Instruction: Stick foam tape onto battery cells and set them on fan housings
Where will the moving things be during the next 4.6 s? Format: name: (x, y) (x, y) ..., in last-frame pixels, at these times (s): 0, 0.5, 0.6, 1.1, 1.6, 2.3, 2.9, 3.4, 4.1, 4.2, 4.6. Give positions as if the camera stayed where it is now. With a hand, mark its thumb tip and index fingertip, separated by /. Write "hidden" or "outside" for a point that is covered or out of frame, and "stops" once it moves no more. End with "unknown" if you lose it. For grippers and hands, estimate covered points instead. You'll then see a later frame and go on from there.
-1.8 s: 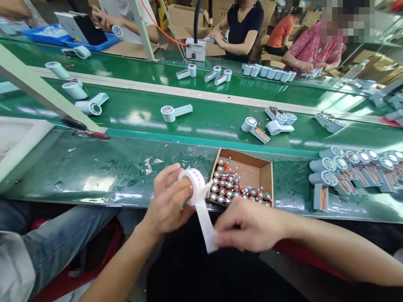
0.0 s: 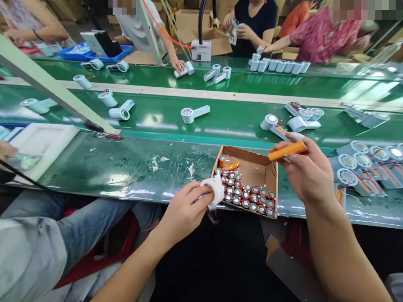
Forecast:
white foam tape roll: (213, 191) (229, 193) (232, 193) (237, 208) hidden hidden hidden (159, 173) stops
light blue fan housing: (302, 124) (302, 124) (302, 124) (302, 124) (302, 124) (302, 124) (328, 134) (265, 132) (262, 141) stops
orange battery cell: (287, 151) (253, 193) (257, 191) (305, 182) (312, 176) (301, 175) (293, 178) (306, 170) (274, 134) stops
left hand: (204, 201)/(215, 199) (227, 203)/(234, 198) (229, 202)/(236, 197) (235, 212)/(232, 208) (207, 159)/(210, 148) (313, 120)/(322, 114) (337, 136)/(333, 123) (249, 129)/(259, 131) (261, 131)/(261, 132) (262, 131)/(261, 132) (269, 131)/(266, 131)
right hand: (279, 154)/(278, 140) (250, 202)/(243, 179) (252, 199)/(251, 175) (307, 186)/(321, 178) (312, 176)/(311, 171) (296, 177)/(298, 172) (292, 177)/(295, 172) (308, 167)/(310, 163) (273, 137)/(271, 130) (272, 138)/(270, 131) (270, 142)/(267, 135)

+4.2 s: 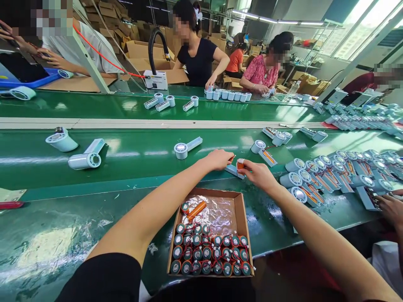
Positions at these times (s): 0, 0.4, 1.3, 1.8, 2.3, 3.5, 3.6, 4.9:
white foam tape roll: (98, 262) (98, 262) (98, 262) (98, 262) (98, 262) (162, 272) (166, 271) (119, 270)
light blue fan housing: (232, 170) (234, 168) (236, 167) (236, 161) (239, 159) (257, 163) stops
light blue fan housing: (186, 148) (186, 148) (186, 148) (186, 148) (110, 220) (110, 212) stops
orange battery cell: (241, 167) (239, 167) (242, 165) (244, 164) (247, 163) (265, 167) stops
left hand: (230, 164)/(229, 164) (236, 163)/(233, 162) (244, 159)/(239, 156) (231, 149)/(226, 139) (132, 195)/(137, 184) (151, 292)/(164, 286) (152, 289)/(168, 283) (129, 290)/(133, 275)
right hand: (240, 170)/(237, 162) (239, 173)/(235, 166) (239, 173)/(239, 169) (249, 170)/(247, 167) (251, 169)/(247, 164) (214, 213)/(200, 204) (215, 211)/(202, 202) unknown

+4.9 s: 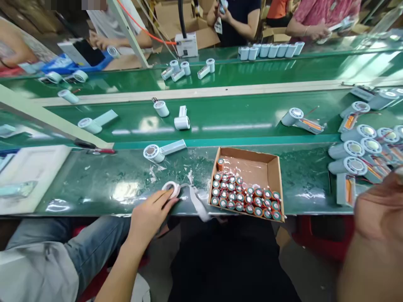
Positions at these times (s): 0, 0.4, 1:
white foam tape roll: (171, 190) (161, 193) (161, 193)
light blue fan housing: (182, 120) (207, 125) (232, 130)
left hand: (178, 201)/(179, 195) (200, 124)/(192, 116) (221, 137)/(226, 136)

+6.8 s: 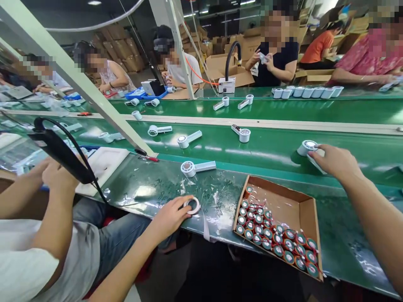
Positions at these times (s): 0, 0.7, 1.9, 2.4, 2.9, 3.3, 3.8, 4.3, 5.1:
white foam tape roll: (191, 206) (208, 207) (260, 224) (202, 201) (202, 198) (202, 198) hidden hidden (213, 202)
light blue fan housing: (196, 168) (196, 168) (196, 168) (196, 168) (240, 156) (252, 159) (256, 164) (255, 164) (316, 153)
light blue fan housing: (312, 154) (363, 160) stops
orange battery cell: hidden hidden (298, 226) (327, 211) (350, 198) (262, 150) (260, 162) (277, 162) (339, 162)
left hand: (186, 214)/(192, 212) (202, 216)/(214, 215) (261, 239)/(265, 236) (205, 199)/(203, 194) (228, 159)/(233, 159) (248, 158)/(246, 157) (256, 155)/(252, 155) (238, 186)/(238, 176) (207, 212)/(216, 213)
right hand: (311, 151)/(313, 152) (255, 225)/(255, 226) (292, 227)/(288, 206) unknown

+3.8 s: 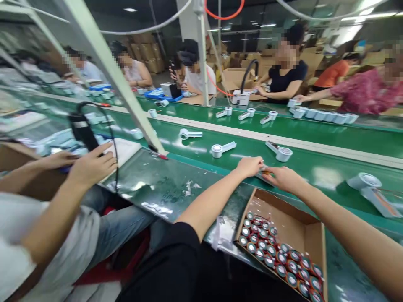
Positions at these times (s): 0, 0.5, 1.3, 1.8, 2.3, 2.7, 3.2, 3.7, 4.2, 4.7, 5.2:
white foam tape roll: hidden hidden (217, 205) (234, 225) (258, 243) (274, 237) (278, 241) (203, 194) hidden hidden hidden
light blue fan housing: (263, 174) (260, 175) (326, 172) stops
light blue fan housing: (222, 148) (222, 148) (222, 148) (222, 148) (222, 148) (222, 148) (222, 148) (222, 148) (266, 150) (287, 178) (284, 180)
orange battery cell: (267, 174) (288, 175) (329, 178) stops
orange battery cell: hidden hidden hidden hidden (294, 250) (304, 246) (316, 239) (373, 263) outside (326, 185) (295, 182)
left hand: (263, 166)/(258, 165) (244, 194)/(244, 184) (211, 214)/(220, 216) (226, 232)/(235, 237) (249, 250)/(259, 249) (268, 247)/(278, 246) (280, 257)/(286, 258) (205, 197)/(206, 192) (263, 159)/(264, 154) (275, 177)/(278, 177) (286, 174)/(285, 174)
right hand: (263, 175)/(261, 173) (269, 181)/(267, 182) outside (277, 226)/(275, 225) (297, 256)/(292, 247) (307, 247)/(308, 223) (311, 238)/(309, 218) unknown

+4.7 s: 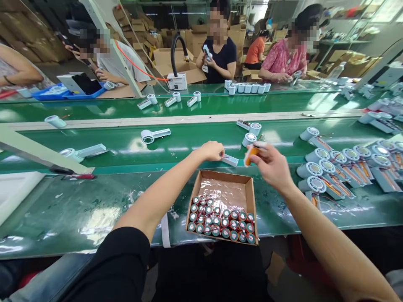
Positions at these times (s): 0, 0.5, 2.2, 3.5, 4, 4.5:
white foam tape roll: hidden hidden hidden (152, 209) (181, 231) (199, 231)
cardboard box of battery cells: (223, 207) (223, 207) (256, 217) (228, 197) (228, 202) (228, 202)
light blue fan housing: (227, 159) (226, 161) (246, 148) stops
orange battery cell: (251, 155) (234, 159) (253, 146) stops
orange battery cell: hidden hidden hidden (244, 202) (228, 235) (275, 256)
left hand: (219, 161)/(222, 160) (226, 156)/(226, 155) unknown
right hand: (251, 159)/(252, 148) (235, 164)/(231, 160) (268, 197)/(260, 191) (248, 205)/(245, 201) (207, 242)/(207, 226) (253, 248)/(250, 223)

